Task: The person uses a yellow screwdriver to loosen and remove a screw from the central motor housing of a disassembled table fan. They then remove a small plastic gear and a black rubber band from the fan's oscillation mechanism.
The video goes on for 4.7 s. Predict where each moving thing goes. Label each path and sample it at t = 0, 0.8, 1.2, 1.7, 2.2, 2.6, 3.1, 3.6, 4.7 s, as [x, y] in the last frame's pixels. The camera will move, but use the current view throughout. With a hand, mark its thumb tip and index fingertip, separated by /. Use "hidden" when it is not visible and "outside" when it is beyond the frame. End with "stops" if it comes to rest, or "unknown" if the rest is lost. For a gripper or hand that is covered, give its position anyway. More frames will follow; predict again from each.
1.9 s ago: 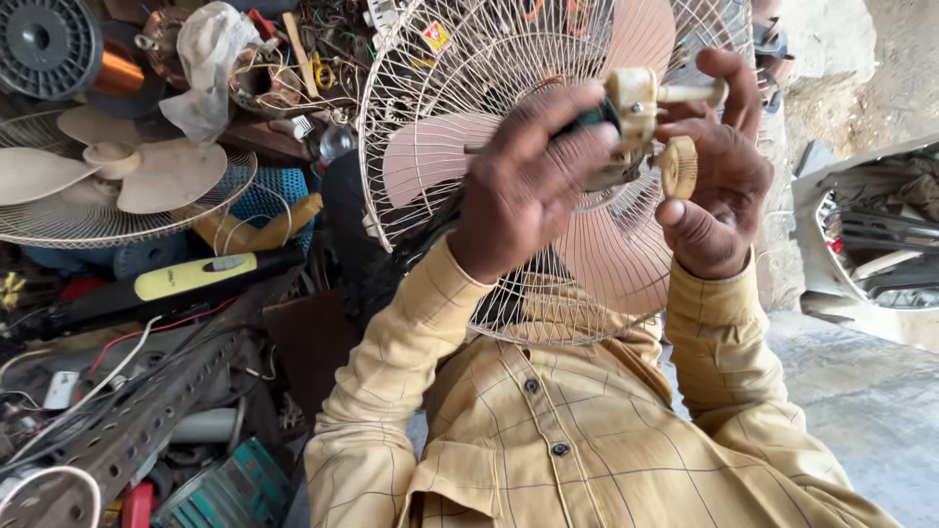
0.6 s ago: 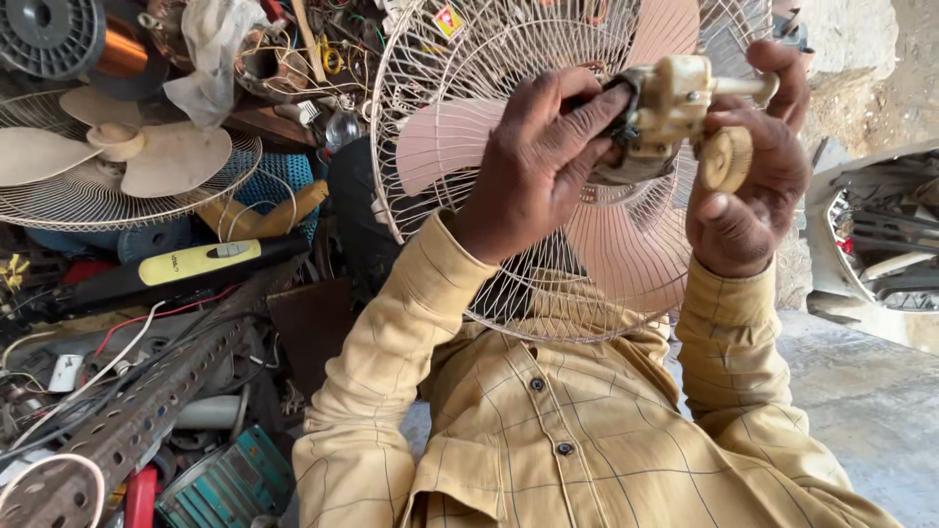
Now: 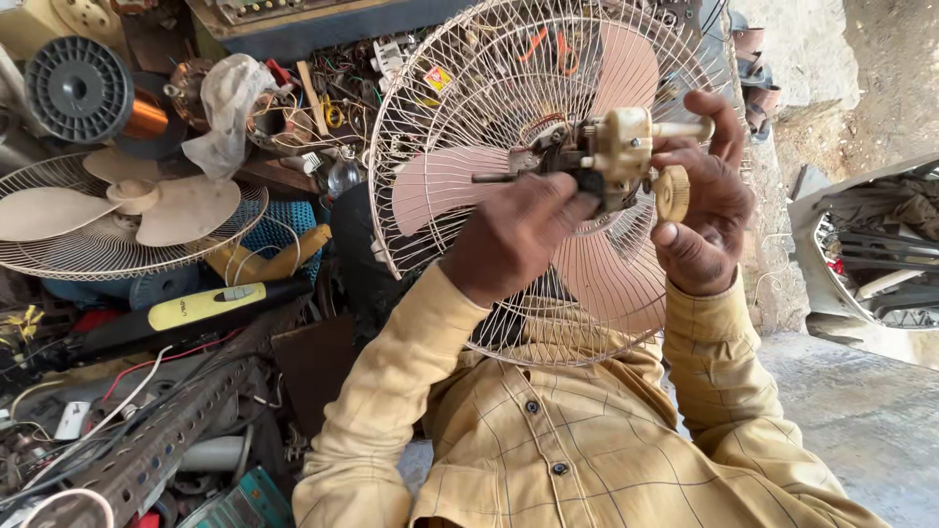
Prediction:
fan motor with cream gearbox: [605, 155] [615, 152] [619, 147] [610, 151] [607, 153] [603, 152] [615, 145] [619, 147] [626, 143]
small cream plastic gear: [672, 194] [667, 187] [664, 182] [657, 186] [651, 194] [634, 198] [644, 191] [680, 189] [684, 186]
dark green-black rag: [584, 185] [588, 167] [599, 131] [579, 116] [549, 161] [555, 188] [538, 186] [573, 189] [581, 150]
left hand: [583, 203]/[597, 186] [576, 175]/[600, 143] [593, 159]/[588, 133] [588, 122]/[586, 105] [561, 166]/[551, 152] [545, 191]/[575, 164] [518, 202]/[549, 173] [543, 199]/[571, 163] [552, 150]/[572, 129]
right hand: [657, 234]/[661, 165] [650, 228]/[648, 155] [650, 227]/[655, 155] [639, 230]/[651, 156] [637, 235]/[647, 159] [620, 238]/[630, 167] [626, 240]/[635, 165] [661, 232]/[660, 160] [661, 233]/[672, 152]

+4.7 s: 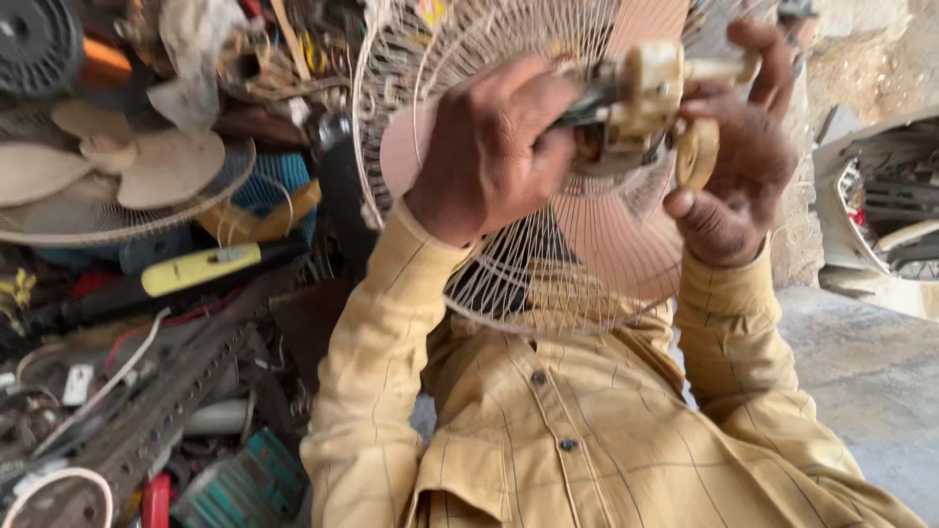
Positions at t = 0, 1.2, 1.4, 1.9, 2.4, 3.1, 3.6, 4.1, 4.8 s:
small cream plastic gear: [695, 154] [673, 169] [674, 168] [675, 166] [677, 159] [689, 153] [685, 163] [617, 178] [569, 125]
dark green-black rag: [584, 109] [588, 157] [530, 117] [543, 77] [586, 154] [570, 139] [594, 218] [564, 219] [564, 219]
left hand: [552, 108]/[575, 85] [562, 152]/[572, 139] [526, 121]/[542, 88] [558, 100]/[575, 72] [566, 159]/[606, 112] [568, 178]/[587, 153] [645, 179]/[650, 129] [598, 185]/[598, 142] [557, 124]/[549, 92]
right hand: [667, 206]/[685, 114] [651, 221]/[672, 135] [650, 217]/[670, 133] [652, 217]/[668, 130] [654, 208]/[674, 124] [664, 204]/[685, 109] [672, 216]/[677, 121] [647, 227]/[680, 124] [619, 221]/[656, 119]

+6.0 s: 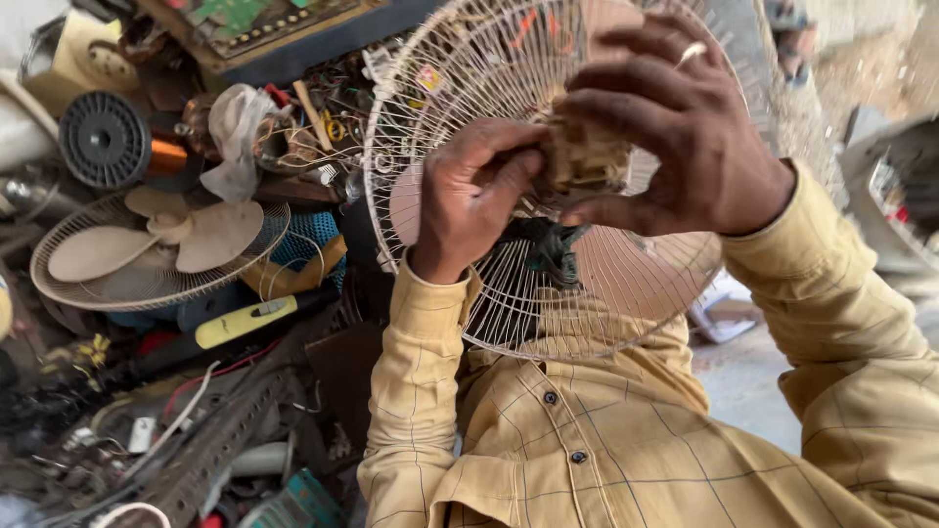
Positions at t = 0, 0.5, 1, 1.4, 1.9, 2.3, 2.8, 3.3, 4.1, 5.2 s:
fan motor with cream gearbox: [590, 154] [573, 144] [576, 150] [572, 150] [556, 155] [571, 143] [569, 149] [572, 149] [565, 152] [564, 148]
small cream plastic gear: [555, 155] [558, 144] [558, 149] [555, 149] [565, 147] [561, 143] [574, 142] [560, 145] [578, 137] [573, 139]
dark green-black rag: [550, 249] [550, 249] [550, 249] [550, 249] [550, 249] [507, 166] [559, 171] [544, 170] [559, 204] [579, 236]
left hand: [532, 160]/[536, 134] [544, 142]/[540, 133] [542, 143]/[534, 135] [540, 144]/[533, 138] [518, 175]/[496, 151] [498, 175]/[491, 156] [535, 198]/[530, 169] [523, 177]/[524, 153] [543, 222]/[552, 189] [530, 243]/[520, 219]
right hand: [573, 215]/[581, 107] [546, 183]/[560, 117] [544, 181]/[550, 116] [539, 197]/[547, 111] [541, 187]/[551, 112] [544, 181]/[555, 96] [638, 178]/[568, 81] [631, 182]/[568, 77] [563, 177]/[576, 95] [559, 182]/[568, 105]

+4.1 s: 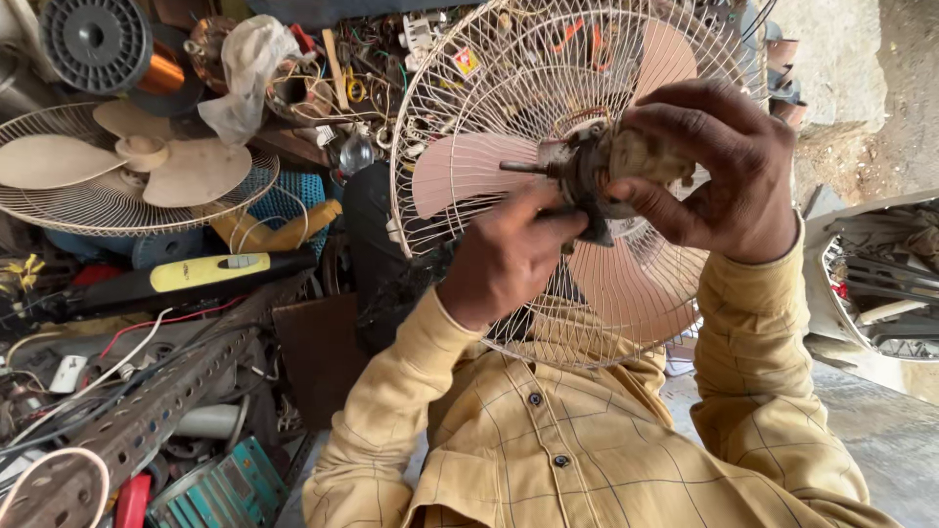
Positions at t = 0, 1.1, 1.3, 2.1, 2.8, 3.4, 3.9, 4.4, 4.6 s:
fan motor with cream gearbox: [612, 167] [611, 164] [608, 167] [629, 167] [636, 170] [635, 169] [638, 165] [633, 173] [628, 173]
dark green-black rag: [587, 217] [603, 258] stops
left hand: [564, 232]/[583, 201] [557, 250]/[557, 223] [547, 194]/[546, 169] [601, 156]/[597, 145] [597, 164]/[599, 143] [608, 168]/[609, 136] [613, 165]/[614, 132] [605, 171]/[609, 146] [592, 165]/[597, 147]
right hand: [605, 192]/[635, 115] [597, 195]/[628, 123] [597, 193]/[624, 124] [586, 204]/[623, 119] [590, 192]/[626, 130] [592, 196]/[631, 126] [598, 192]/[630, 125] [599, 197]/[634, 134] [602, 193]/[632, 135]

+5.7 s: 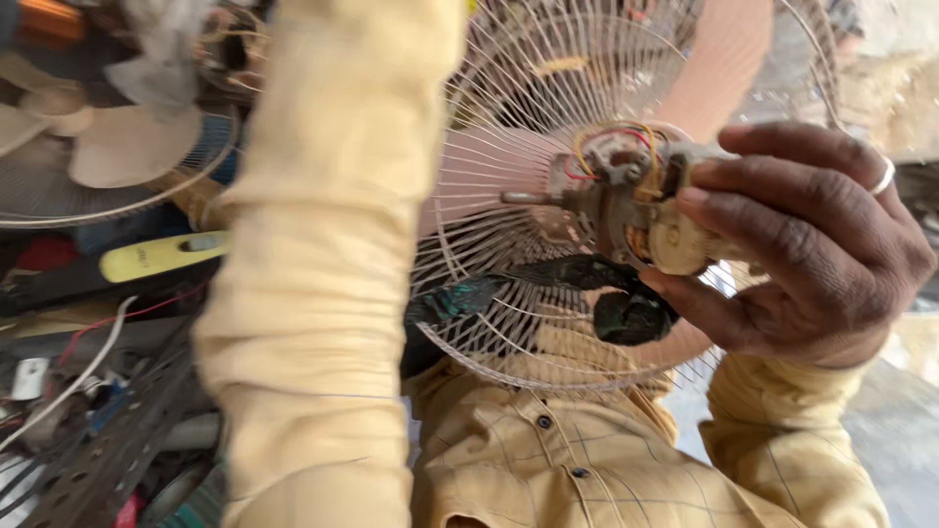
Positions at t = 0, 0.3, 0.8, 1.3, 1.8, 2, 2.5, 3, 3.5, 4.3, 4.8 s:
fan motor with cream gearbox: [648, 205] [666, 227] [698, 198] [757, 210] [759, 215] [766, 218] [762, 222] [726, 219] [720, 238] [738, 257] [737, 255]
small cream plastic gear: [676, 242] [693, 247] [721, 229] [753, 220] [751, 211] [758, 214] [751, 218] [718, 226] [716, 247] [726, 262] [724, 256]
left hand: [402, 40]/[406, 22] [614, 160]/[629, 146] [676, 270]/[683, 229] [686, 248]/[712, 209] [682, 235]/[694, 208] [687, 232]/[704, 207] [681, 227]/[711, 196] [668, 256]/[675, 234] [668, 238]/[694, 235] [664, 239]/[692, 236] [646, 234]/[704, 221]
right hand: [647, 261]/[696, 194] [651, 274]/[704, 202] [669, 264]/[724, 189] [688, 249]/[739, 167] [694, 248]/[741, 170] [693, 245]/[744, 165] [688, 248]/[734, 171] [666, 245]/[724, 185] [657, 275]/[730, 203] [670, 289]/[752, 215] [670, 287]/[746, 211]

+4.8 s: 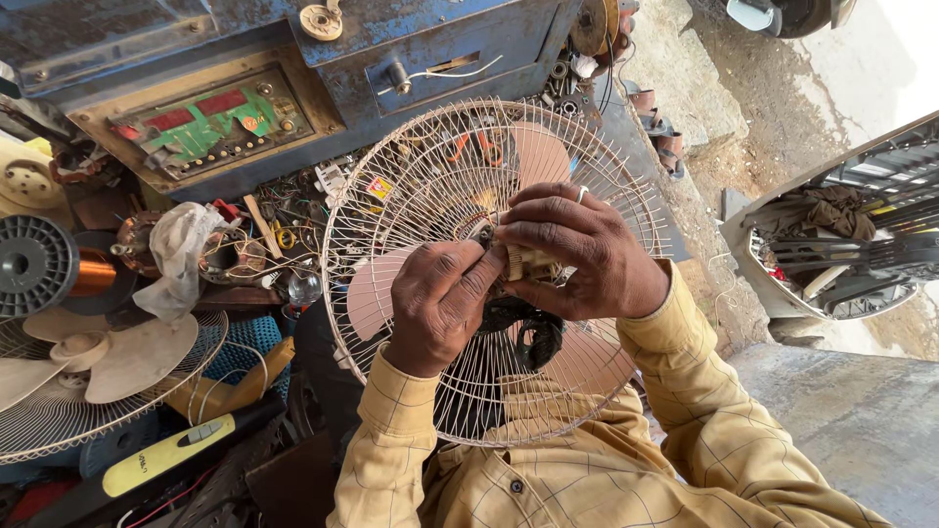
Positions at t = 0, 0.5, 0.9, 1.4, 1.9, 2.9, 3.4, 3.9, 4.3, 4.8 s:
small cream plastic gear: [515, 261] [514, 268] [509, 264] [505, 266] [504, 261] [509, 256] [520, 254] [532, 246] [529, 251] [518, 259]
left hand: [488, 272]/[500, 248] [492, 272]/[496, 262] [496, 284]/[498, 262] [499, 289]/[495, 263] [500, 281]/[493, 254] [487, 253]/[476, 239] [496, 270]/[483, 256] [526, 286]/[510, 255] [514, 279]/[486, 254] [510, 281]/[497, 260]
right hand: [506, 293]/[501, 231] [502, 300]/[498, 236] [497, 289]/[496, 236] [490, 292]/[489, 237] [490, 283]/[489, 235] [500, 284]/[500, 233] [515, 281]/[510, 228] [523, 281]/[518, 224] [521, 274]/[513, 230] [516, 270]/[506, 233]

